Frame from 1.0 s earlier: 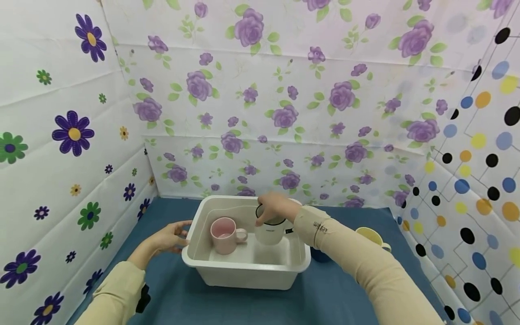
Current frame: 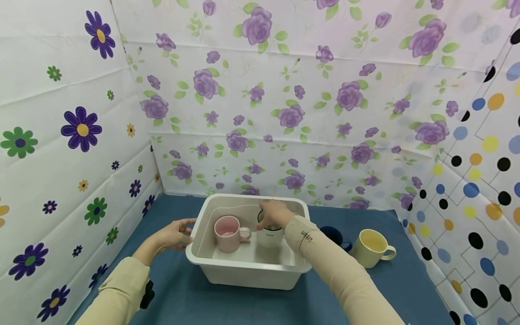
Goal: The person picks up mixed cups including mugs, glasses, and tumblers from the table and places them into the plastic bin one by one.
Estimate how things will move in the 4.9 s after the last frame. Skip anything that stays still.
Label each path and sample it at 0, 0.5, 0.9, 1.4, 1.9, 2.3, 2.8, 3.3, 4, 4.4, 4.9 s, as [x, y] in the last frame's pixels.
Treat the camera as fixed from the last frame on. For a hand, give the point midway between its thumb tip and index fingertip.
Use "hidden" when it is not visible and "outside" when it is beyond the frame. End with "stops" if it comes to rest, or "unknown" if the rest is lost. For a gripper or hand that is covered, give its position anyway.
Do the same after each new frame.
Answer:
right hand: [256, 217] [256, 218] [255, 221] [255, 223] [256, 227] [257, 227] [260, 225] [261, 226] [262, 220] [267, 217] [278, 227]

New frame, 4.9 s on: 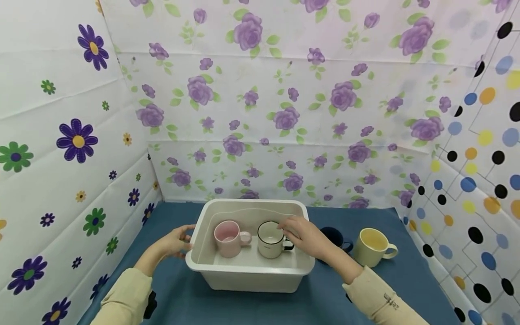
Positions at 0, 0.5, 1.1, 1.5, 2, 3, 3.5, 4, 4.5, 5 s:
right hand: [276, 229] [293, 235] [314, 227] [322, 223] [325, 227] [316, 234] [316, 233] [314, 234] [318, 233] [318, 227]

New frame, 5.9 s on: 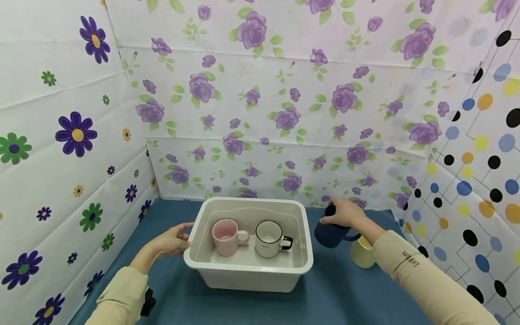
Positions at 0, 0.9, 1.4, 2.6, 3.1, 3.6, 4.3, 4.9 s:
navy blue mug: [331, 229] [330, 229] [323, 229] [297, 237] [281, 241] [267, 243] [247, 242] [234, 247]
right hand: [320, 213] [316, 211] [307, 214] [279, 223] [263, 227] [250, 229] [233, 230] [218, 235]

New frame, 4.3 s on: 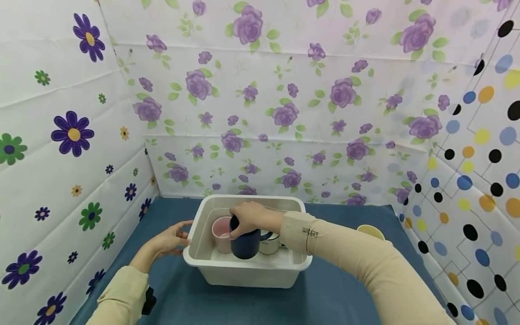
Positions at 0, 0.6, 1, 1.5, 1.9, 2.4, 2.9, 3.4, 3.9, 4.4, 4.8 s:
navy blue mug: [245, 239] [233, 244] [225, 248] [222, 250] [220, 252] stops
right hand: [231, 228] [216, 232] [209, 239] [206, 246] [205, 250] [208, 250] [210, 251] [212, 250] [221, 248] [232, 244] [238, 237]

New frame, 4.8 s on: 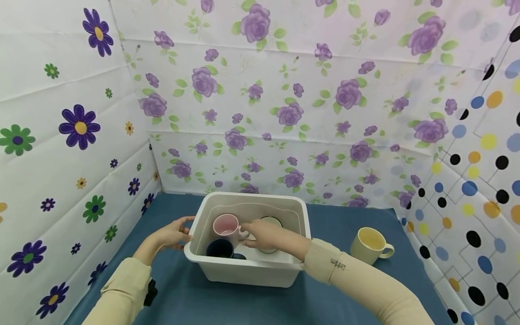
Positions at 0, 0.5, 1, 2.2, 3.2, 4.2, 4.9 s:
right hand: [240, 235] [255, 240] [277, 239] [314, 224] [339, 225] [355, 225] [357, 230]

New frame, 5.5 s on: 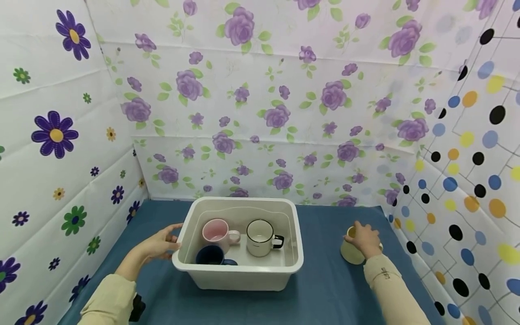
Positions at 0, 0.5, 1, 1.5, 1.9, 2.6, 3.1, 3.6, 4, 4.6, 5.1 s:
pale yellow mug: [354, 246] [356, 246] [355, 241] [352, 235] [344, 228] [335, 219] [327, 210] [311, 209] [299, 210] [281, 216] [272, 226]
right hand: [344, 229] [345, 229] [344, 224] [343, 217] [336, 209] [326, 203] [316, 191] [298, 192] [283, 194] [266, 198] [256, 207]

